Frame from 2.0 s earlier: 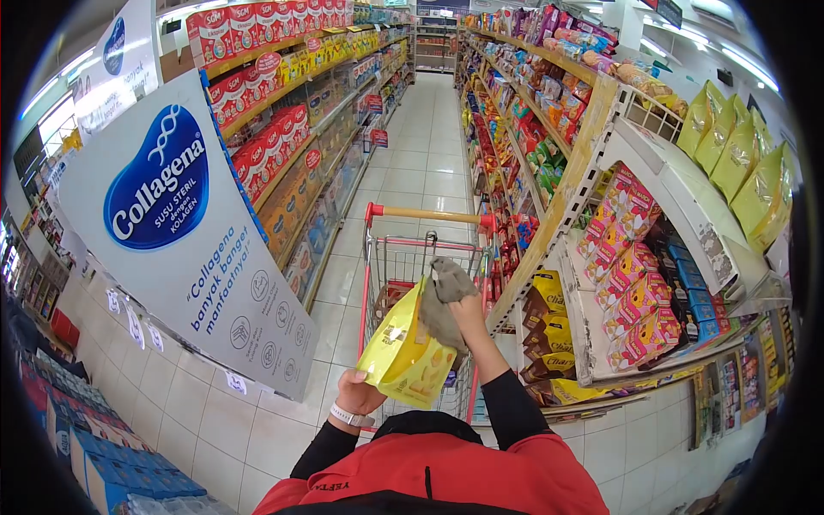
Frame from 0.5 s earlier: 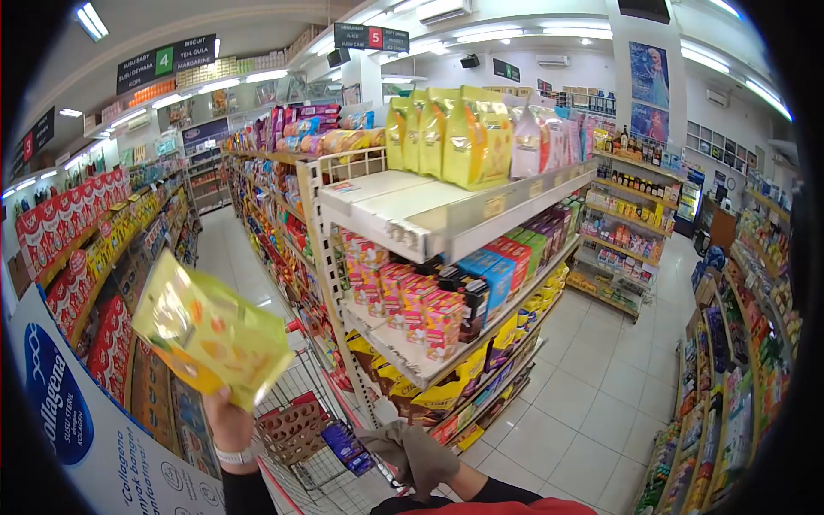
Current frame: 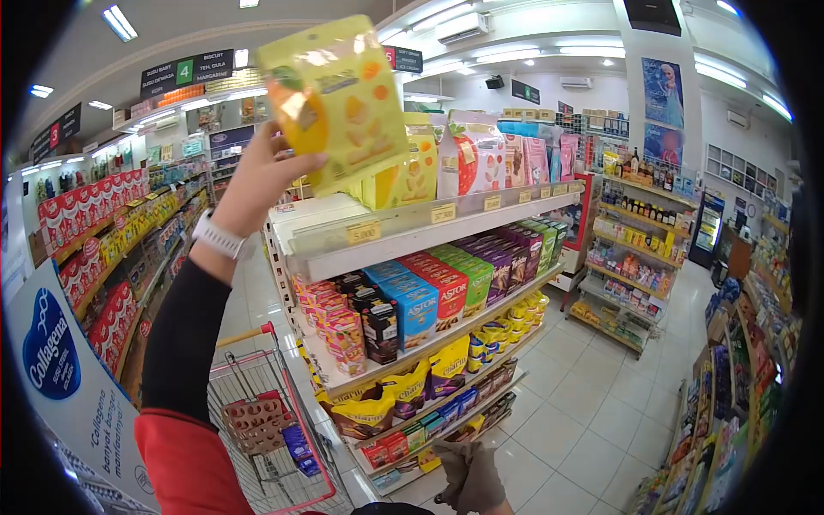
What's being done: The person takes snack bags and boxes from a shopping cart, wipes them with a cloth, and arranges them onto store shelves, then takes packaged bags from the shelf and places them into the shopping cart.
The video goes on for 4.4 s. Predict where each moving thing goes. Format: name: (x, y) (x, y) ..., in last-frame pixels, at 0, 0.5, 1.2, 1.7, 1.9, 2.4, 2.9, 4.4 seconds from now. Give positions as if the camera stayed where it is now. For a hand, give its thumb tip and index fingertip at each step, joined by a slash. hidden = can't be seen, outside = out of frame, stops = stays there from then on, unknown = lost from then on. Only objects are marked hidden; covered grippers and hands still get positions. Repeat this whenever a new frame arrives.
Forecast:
yellow mango snack pouch: (335, 106) (413, 144) (416, 166) stops
gray cleaning cloth: (469, 474) (532, 469) (527, 464) (509, 462) (498, 458) (459, 440) hidden (513, 358)
left hand: (315, 154)/(299, 121) (394, 184)/(373, 160) (408, 196)/(374, 169) (396, 171)/(362, 138) (346, 145)/(318, 126) (327, 170)/(322, 165) (352, 159)/(348, 152) (326, 189)/(333, 182)
right hand: (477, 442)/(441, 449) (549, 443)/(513, 450) (546, 438)/(510, 446) (529, 434)/(490, 443) (519, 430)/(480, 439) (486, 419)/(447, 418) (511, 438)/(486, 435) (529, 332)/(502, 351)

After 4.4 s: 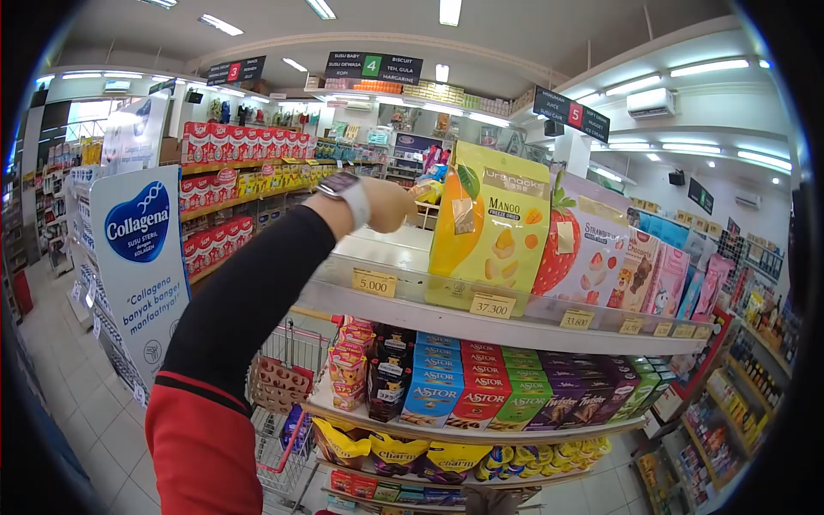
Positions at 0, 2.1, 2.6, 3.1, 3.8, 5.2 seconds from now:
gray cleaning cloth: (489, 502) hidden hidden hidden hidden (257, 479)

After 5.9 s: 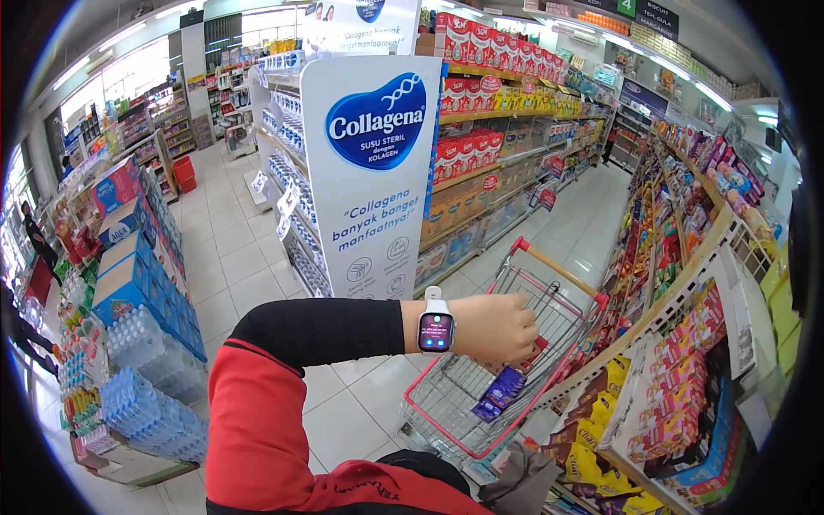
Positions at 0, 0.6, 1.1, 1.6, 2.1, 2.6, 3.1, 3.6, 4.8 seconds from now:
gray cleaning cloth: (521, 479) (552, 450) (540, 436) (536, 432) (533, 434) (529, 420) (528, 418) (504, 441) (492, 485)
left hand: (512, 344)/(513, 338) (541, 332)/(542, 328) (530, 322)/(534, 319) (521, 317)/(524, 315) (518, 328)/(523, 328) (517, 350)/(528, 348) (525, 390)/(537, 387) (496, 399)/(498, 395) (476, 406)/(470, 404)
right hand: (521, 456)/(531, 448) (587, 417)/(572, 409) (572, 418)/(544, 406) (577, 420)/(541, 403) (575, 421)/(536, 403) (544, 400)/(529, 392) (506, 406)/(520, 398) (488, 449)/(500, 436) (472, 482)/(501, 483)

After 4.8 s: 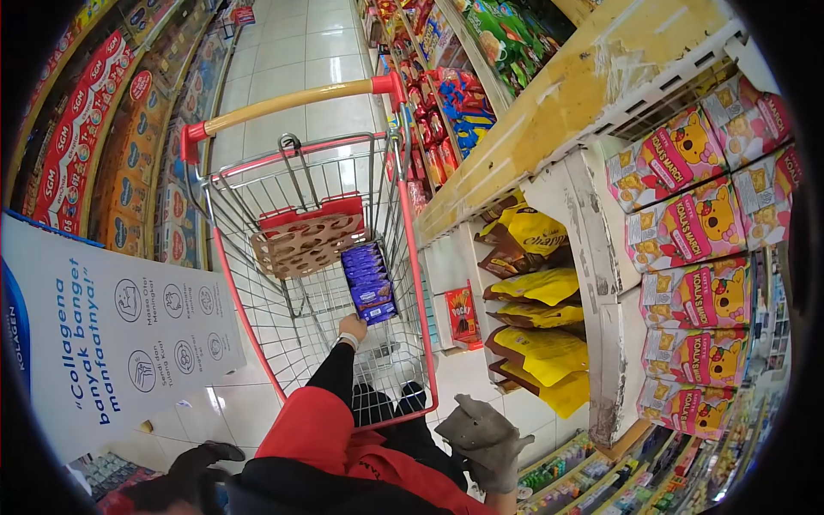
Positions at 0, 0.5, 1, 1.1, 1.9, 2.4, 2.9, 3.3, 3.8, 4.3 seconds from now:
gray cleaning cloth: (482, 438) (478, 440) (476, 438) (475, 438) (473, 435) (468, 437) (468, 437) (464, 437) (469, 437) (475, 437)
purple display box of snack packs: (368, 283) (355, 319) (356, 319) (355, 319) (355, 318) (354, 318) (354, 317) (373, 325) stops
left hand: (365, 319)/(357, 321) (339, 355)/(328, 350) (356, 352)/(359, 344) (357, 349)/(359, 341) (352, 344)/(356, 326) (352, 336)/(355, 327) (353, 339)/(331, 312) (354, 348)/(349, 321) (381, 367)/(372, 354) (385, 369)/(384, 360)
right hand: (462, 453)/(488, 428) (452, 452)/(488, 423) (453, 455)/(484, 419) (450, 456)/(482, 421) (459, 450)/(473, 424) (460, 451)/(466, 425) (448, 459)/(458, 430) (440, 452)/(452, 426) (447, 453)/(471, 422) (452, 452)/(481, 422)

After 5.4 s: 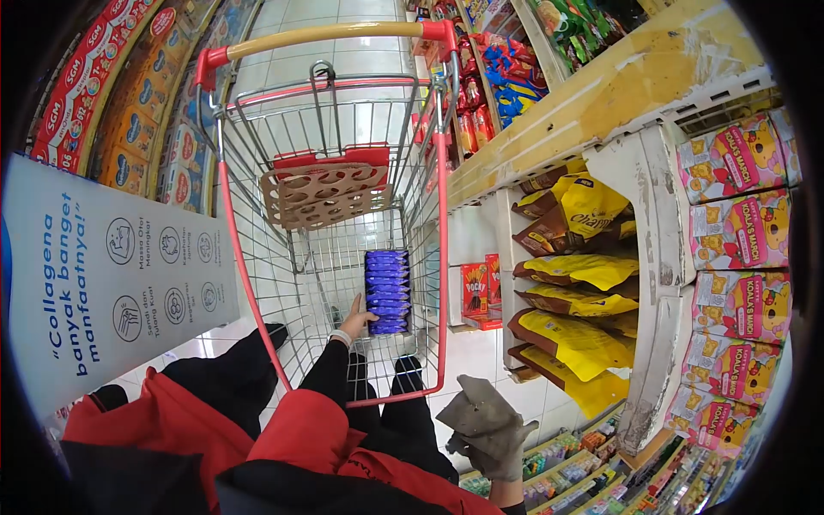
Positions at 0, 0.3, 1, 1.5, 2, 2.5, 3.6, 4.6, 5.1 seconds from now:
gray cleaning cloth: (485, 425) (474, 420) (436, 340) (361, 363) (390, 392) (372, 391) (437, 328) (413, 422) (412, 420)
purple display box of snack packs: (388, 291) (386, 286) (362, 352) (333, 358) (349, 364) (370, 370) (371, 388) (361, 372) (368, 370)
left hand: (379, 317)/(360, 295) (371, 309)/(364, 287) (338, 389)/(323, 334) (339, 401)/(317, 350) (328, 395)/(313, 342) (338, 406)/(324, 348) (336, 427)/(322, 369) (339, 399)/(298, 364) (376, 416)/(374, 385)
right hand: (451, 449)/(474, 415) (450, 435)/(478, 394) (415, 360)/(419, 330) (316, 386)/(334, 338) (407, 441)/(383, 386) (368, 415)/(369, 395) (425, 339)/(441, 327) (398, 408)/(404, 369) (400, 407)/(402, 378)

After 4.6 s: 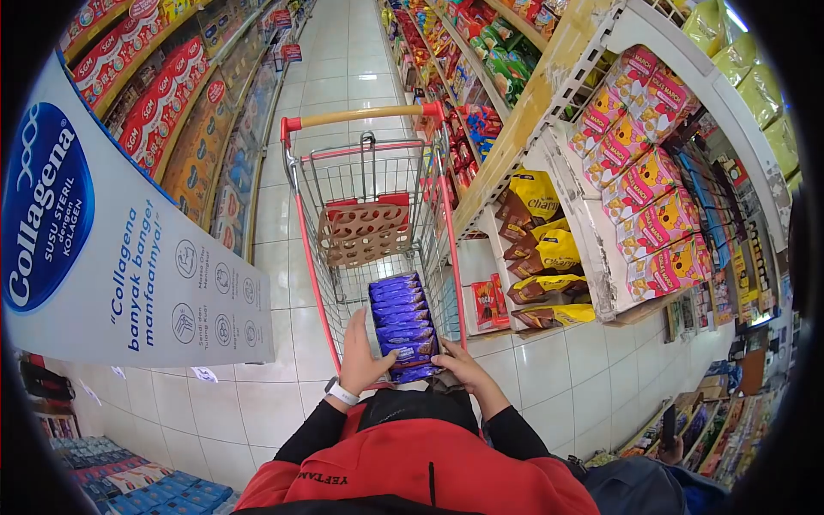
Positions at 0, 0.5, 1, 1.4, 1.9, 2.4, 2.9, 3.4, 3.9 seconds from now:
gray cleaning cloth: (445, 379) (444, 384) (446, 384) (443, 378) (443, 351) (452, 342) (487, 366) (538, 408) (562, 422)
purple display box of snack packs: (403, 327) (406, 333) (406, 335) (410, 328) (409, 327) (377, 306) (366, 165) hidden hidden
left hand: (387, 347)/(361, 308) (415, 368)/(413, 334) (409, 351)/(378, 301) (388, 333)/(380, 328) (394, 355)/(375, 326) (362, 329)/(367, 312) (276, 151)/(331, 133) unknown
right hand: (432, 358)/(434, 340) (434, 366)/(433, 352) (435, 364)/(433, 354) (434, 357)/(427, 351) (427, 359)/(448, 321) (444, 333)/(463, 307) (483, 356)/(487, 341) (540, 393)/(540, 382) (567, 407)/(566, 398)

